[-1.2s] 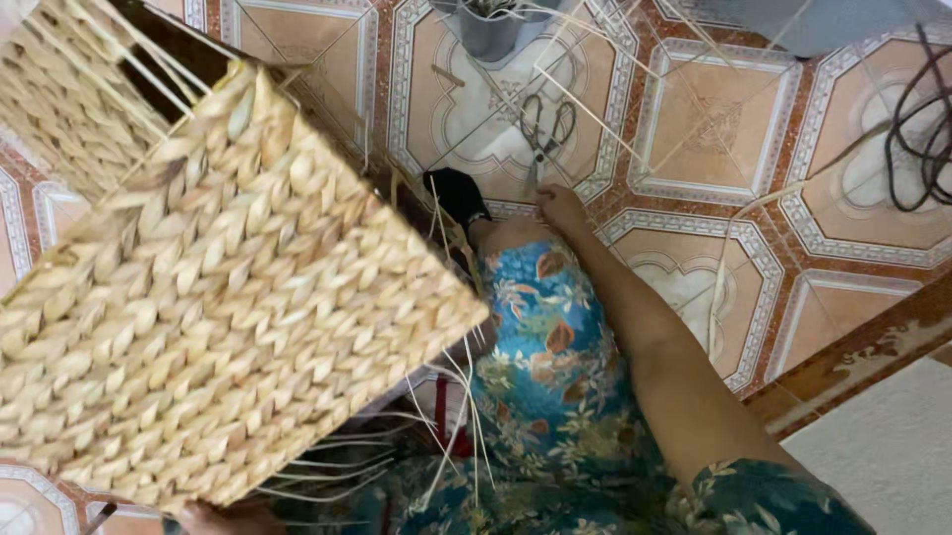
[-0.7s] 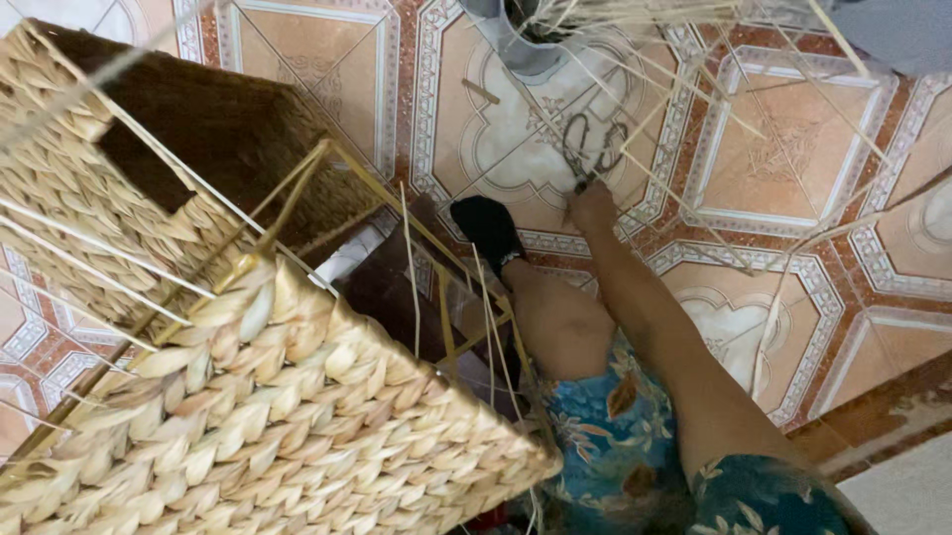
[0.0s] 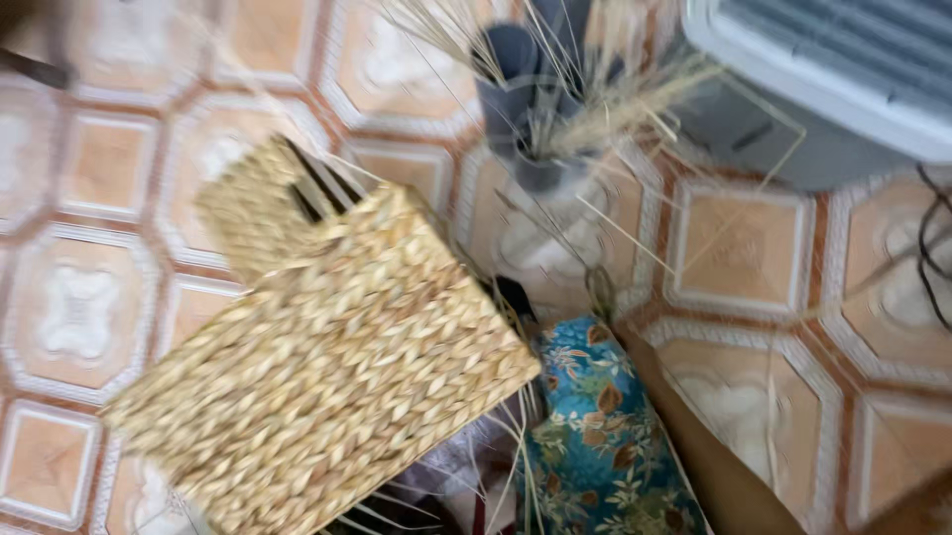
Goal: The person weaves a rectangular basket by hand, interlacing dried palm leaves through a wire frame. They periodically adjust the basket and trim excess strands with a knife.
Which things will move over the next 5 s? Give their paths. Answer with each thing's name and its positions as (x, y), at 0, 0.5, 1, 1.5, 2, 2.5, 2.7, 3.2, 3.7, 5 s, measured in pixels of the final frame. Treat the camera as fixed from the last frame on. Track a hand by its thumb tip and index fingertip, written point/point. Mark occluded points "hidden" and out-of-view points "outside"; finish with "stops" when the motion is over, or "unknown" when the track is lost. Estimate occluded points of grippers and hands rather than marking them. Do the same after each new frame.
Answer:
metal scissors: (601, 300) (685, 346) (396, 487) outside (511, 488) (500, 386) (473, 390) (462, 382) (451, 385) (314, 352)
partly woven basket with yellow wire frame: (327, 372) (311, 417) (282, 484) (282, 484) (282, 484) (282, 484) (282, 484) (282, 484) (282, 484) (274, 520)
left hand: (274, 474)/(225, 473) outside/(291, 515) (408, 502)/(427, 493) outside (409, 498)/(413, 476) (395, 388)/(384, 386) (390, 383)/(380, 380) (390, 375)/(381, 369) (383, 384)/(373, 379) (110, 490)/(84, 427)
right hand: (605, 336)/(609, 317) (673, 399)/(654, 383) (462, 515)/(455, 509) outside (566, 472)/(519, 454) (554, 406)/(509, 366) (529, 405)/(480, 369) (515, 395)/(466, 368) (500, 399)/(453, 365) (312, 381)/(281, 364)

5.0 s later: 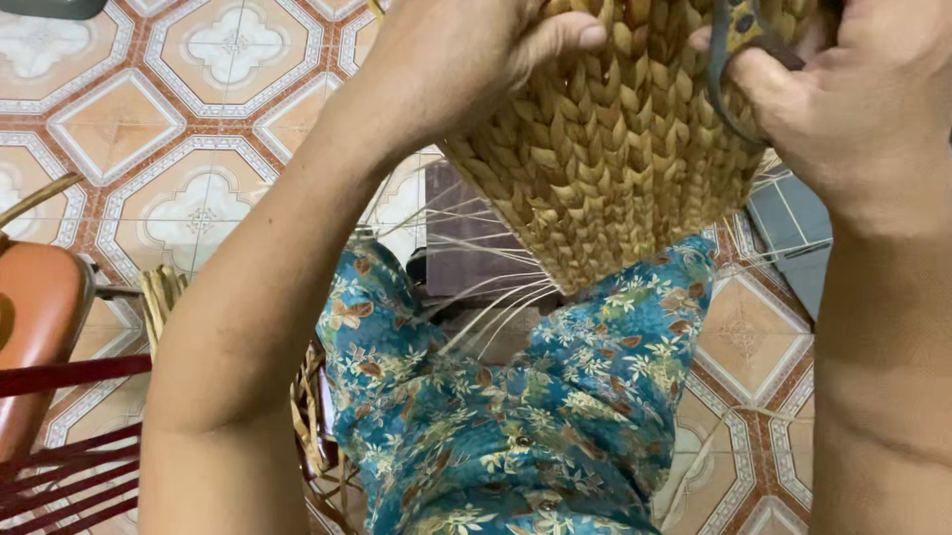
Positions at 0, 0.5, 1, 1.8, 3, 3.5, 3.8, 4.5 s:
metal scissors: (738, 37) hidden hidden (687, 281) (741, 231) (740, 263) (759, 277) (761, 231)
partly woven basket with yellow wire frame: (617, 134) (586, 100) (567, 80) (543, 197) (496, 213) (492, 213) (496, 217) (538, 209)

